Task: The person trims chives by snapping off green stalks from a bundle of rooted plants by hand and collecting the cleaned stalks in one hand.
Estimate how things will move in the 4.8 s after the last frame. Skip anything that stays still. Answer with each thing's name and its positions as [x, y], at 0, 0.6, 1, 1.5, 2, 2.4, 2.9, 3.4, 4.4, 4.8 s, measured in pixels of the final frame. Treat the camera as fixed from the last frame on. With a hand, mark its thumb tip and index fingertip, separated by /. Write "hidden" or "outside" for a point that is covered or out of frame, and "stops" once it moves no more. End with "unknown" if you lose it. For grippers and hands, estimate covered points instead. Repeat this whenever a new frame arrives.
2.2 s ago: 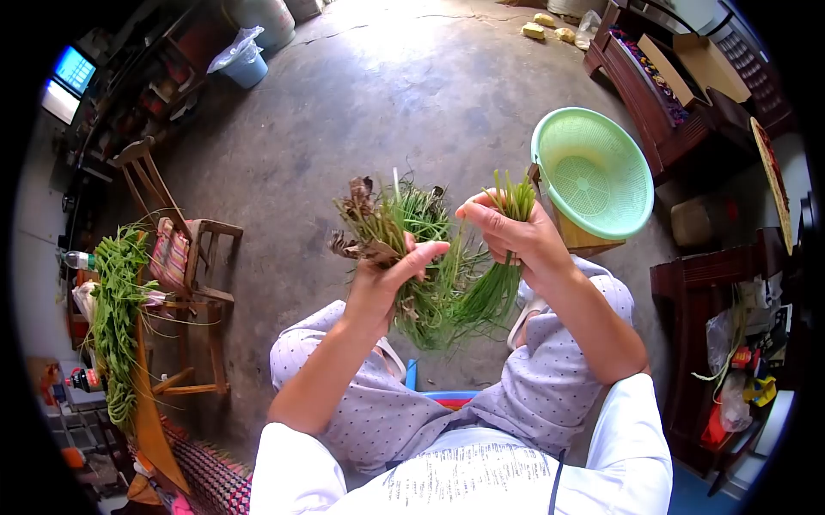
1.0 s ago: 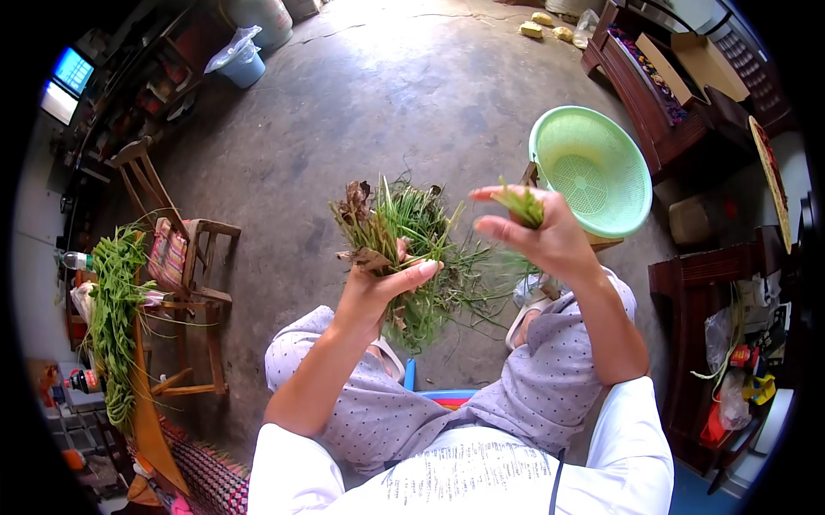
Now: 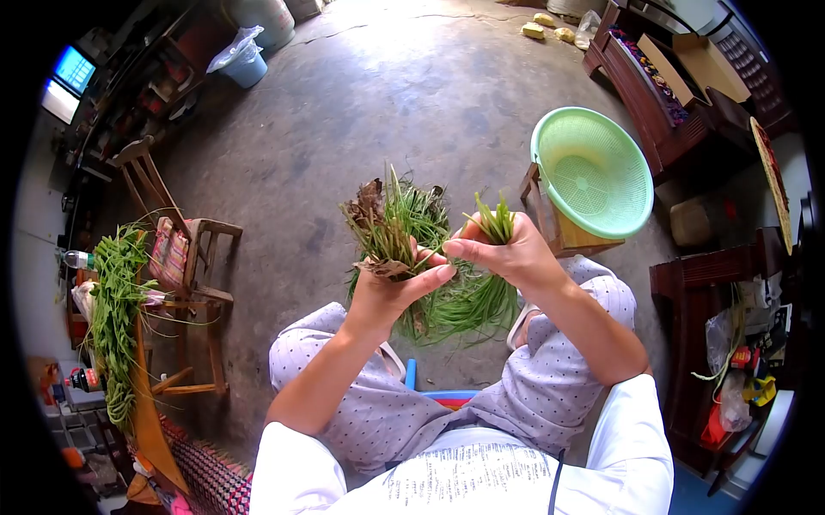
bundle of untrimmed chives with roots and dry leaves: [397, 257] [405, 260] [403, 259] [397, 254] [411, 267] [415, 269] [323, 294] [376, 258] [406, 254] [401, 253]
bunch of trimmed green chive stalks: [498, 250] [504, 248] [535, 234] [531, 234] [525, 226] [519, 245] [549, 210] [503, 239] [502, 247] [538, 227]
left hand: [445, 268]/[423, 258] [440, 271]/[422, 259] [436, 270]/[417, 256] [438, 268]/[420, 254] [438, 272]/[451, 276] [446, 276]/[461, 281] [288, 293]/[313, 303] [413, 245]/[391, 251] [454, 263]/[422, 258] [449, 267]/[418, 262]
right hand: [453, 246]/[454, 250] [462, 256]/[459, 253] [496, 208]/[492, 204] [493, 227]/[492, 221] [528, 165]/[526, 200] [491, 199]/[487, 198] [567, 147]/[567, 152] [466, 208]/[474, 222] [461, 243]/[469, 248] [498, 205]/[502, 211]

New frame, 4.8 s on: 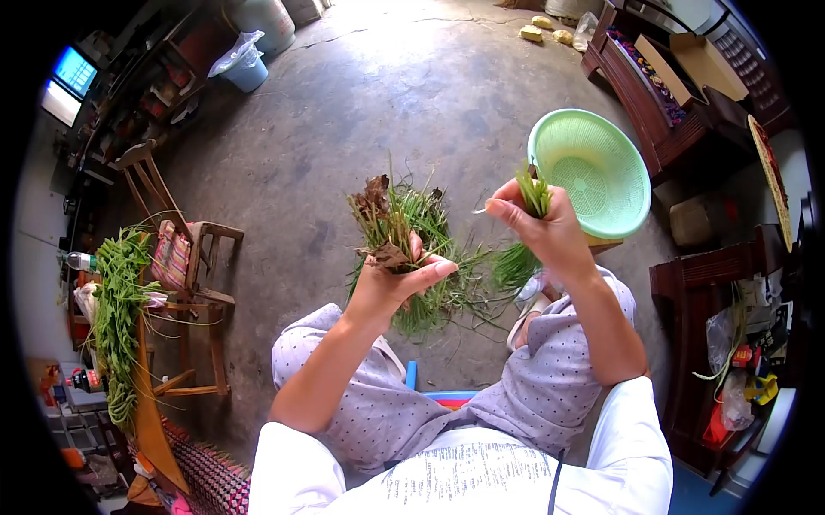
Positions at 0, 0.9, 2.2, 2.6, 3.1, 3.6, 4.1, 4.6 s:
bundle of untrimmed chives with roots and dry leaves: [397, 252] [398, 254] [401, 257] [417, 267] [313, 292] [388, 252] stops
bunch of trimmed green chive stalks: [531, 225] [502, 247] [516, 238] [528, 234] [560, 204] [492, 249] [534, 225] [495, 248]
left hand: [445, 266]/[414, 261] [440, 271]/[415, 261] [446, 276]/[425, 260] [454, 289]/[445, 290] [283, 297]/[298, 301] [439, 255]/[413, 258] [433, 257]/[407, 259] [443, 263]/[415, 260]
right hand: [491, 205]/[496, 211] [464, 246]/[464, 250] [484, 221]/[470, 230] [489, 195]/[479, 201] [560, 142]/[549, 146] [451, 231]/[442, 237] [495, 194]/[494, 191] [452, 248]/[450, 253]

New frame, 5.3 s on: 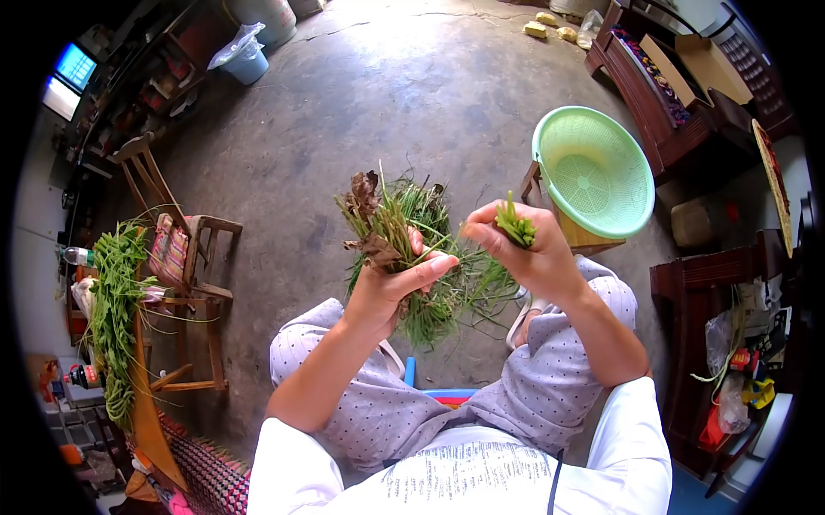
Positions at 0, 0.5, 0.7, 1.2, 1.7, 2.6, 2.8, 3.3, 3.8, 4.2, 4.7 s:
bunch of trimmed green chive stalks: [512, 242] [497, 253] [495, 253] [502, 251] [505, 246] [503, 244] [505, 245] [527, 240] [521, 231] [506, 243] [494, 251]
right hand: [474, 229]/[474, 227] [460, 248]/[455, 240] [460, 250]/[455, 238] [469, 249]/[462, 233] [471, 244]/[470, 232] [462, 245]/[458, 235] [465, 246]/[461, 237] [489, 212]/[481, 214] [485, 221]/[483, 216] [462, 242]/[452, 223] [453, 251]/[436, 247]

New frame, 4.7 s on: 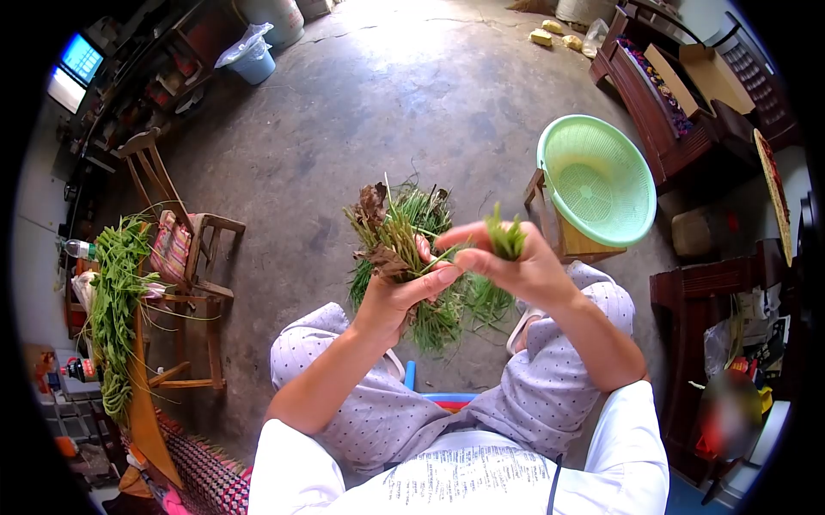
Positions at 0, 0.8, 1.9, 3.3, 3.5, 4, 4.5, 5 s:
bundle of untrimmed chives with roots and dry leaves: [404, 261] [409, 264] [416, 307] [393, 258] [396, 258] [397, 258] [403, 262] [407, 264]
bunch of trimmed green chive stalks: [501, 256] [526, 238] [504, 259] [533, 235] [514, 238] [513, 250] [529, 241] [523, 249]
left hand: [449, 271]/[426, 258] [448, 283]/[440, 266] [431, 361]/[443, 338] [441, 262]/[418, 255] [442, 264]/[420, 256] [447, 271]/[422, 255] [442, 270]/[420, 258] [455, 285]/[436, 264]
right hand: [462, 255]/[445, 251] [518, 192]/[498, 221] [485, 191]/[477, 201] [493, 206]/[493, 204] [467, 243]/[467, 222] [464, 257]/[463, 255] [489, 228]/[479, 209] [498, 221]/[506, 240]

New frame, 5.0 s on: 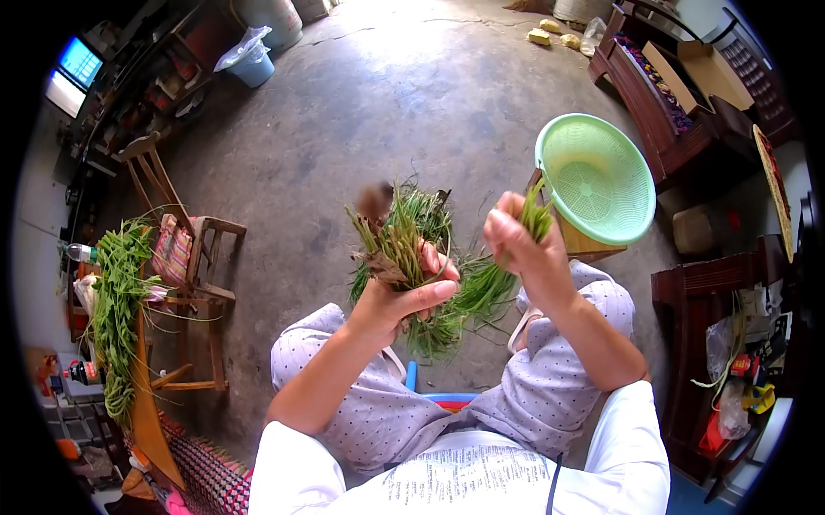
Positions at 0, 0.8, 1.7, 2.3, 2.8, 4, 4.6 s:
bundle of untrimmed chives with roots and dry leaves: [404, 264] [374, 328] [402, 253] [413, 257] [400, 258] [412, 263] [410, 263]
bunch of trimmed green chive stalks: [518, 248] [537, 227] [534, 246] [517, 254] [520, 242] [512, 252] [515, 252]
left hand: [451, 285]/[432, 264] [346, 371]/[369, 367] [442, 243]/[428, 237] [458, 263]/[444, 256] [450, 270]/[429, 260] stops
right hand: [493, 220]/[502, 240] [536, 161]/[528, 165] [516, 190]/[508, 195] [479, 232]/[470, 237] [477, 239]/[480, 238] [471, 252]/[475, 244] [471, 258]/[471, 250]

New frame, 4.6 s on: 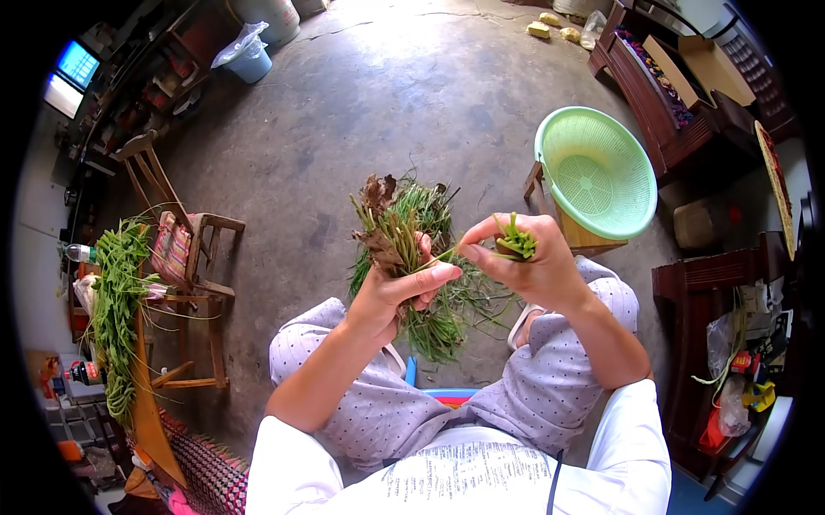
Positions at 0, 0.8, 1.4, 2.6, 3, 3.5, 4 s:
bunch of trimmed green chive stalks: [514, 247] [505, 252] [516, 242] [509, 253] [502, 246] [531, 233] [530, 233]
right hand: [469, 254]/[469, 244] [466, 256]/[462, 244] [473, 241]/[469, 233] [464, 241]/[463, 245] [456, 262]/[460, 262] [492, 209]/[490, 214] [490, 210]/[485, 214]

